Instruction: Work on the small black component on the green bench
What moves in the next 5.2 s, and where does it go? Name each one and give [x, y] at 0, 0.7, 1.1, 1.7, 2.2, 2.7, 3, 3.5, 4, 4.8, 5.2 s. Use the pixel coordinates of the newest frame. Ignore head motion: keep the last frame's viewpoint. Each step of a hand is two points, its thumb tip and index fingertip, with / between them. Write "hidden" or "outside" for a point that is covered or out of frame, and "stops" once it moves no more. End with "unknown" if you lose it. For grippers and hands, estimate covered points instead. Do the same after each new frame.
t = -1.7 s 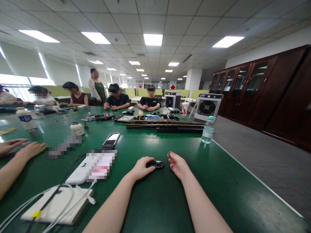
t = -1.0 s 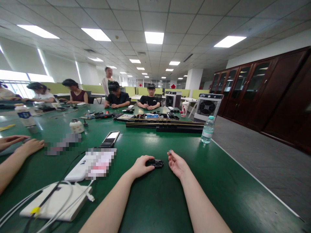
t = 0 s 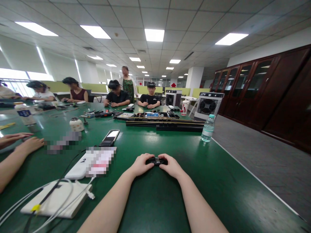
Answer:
right hand: [161, 166]/[157, 158] [160, 165]/[157, 158] [160, 165]/[158, 158] [160, 164]/[158, 157] [160, 166]/[157, 159] [160, 164]/[158, 158] [159, 164]/[158, 158] [159, 165]/[156, 161] [158, 165]/[156, 161] [158, 165]/[156, 162] [160, 158]/[159, 155]

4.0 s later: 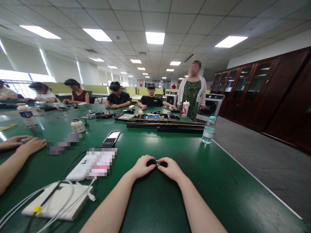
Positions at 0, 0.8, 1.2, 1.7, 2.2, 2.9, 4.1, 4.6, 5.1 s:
right hand: [159, 167]/[157, 163] [159, 167]/[157, 163] [161, 160]/[160, 157] [167, 153]/[167, 150] [171, 151]/[171, 149] [171, 150]/[173, 149] [171, 150]/[172, 150] [162, 156]/[163, 152] [160, 167]/[157, 163]

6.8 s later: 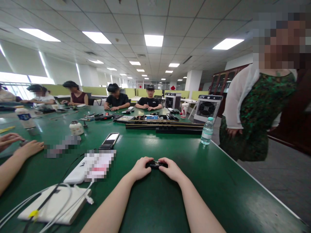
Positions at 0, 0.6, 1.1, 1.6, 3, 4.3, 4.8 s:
right hand: [160, 168]/[157, 161] [159, 169]/[157, 162] [157, 169]/[155, 164] [157, 168]/[156, 165] [163, 158]/[162, 156] [162, 156]/[164, 154] [159, 161]/[159, 157]

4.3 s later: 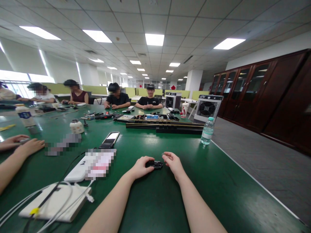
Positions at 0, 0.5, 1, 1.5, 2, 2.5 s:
right hand: [163, 155]/[164, 154] [159, 160]/[159, 156] [158, 168]/[155, 164] [158, 169]/[155, 164] stops

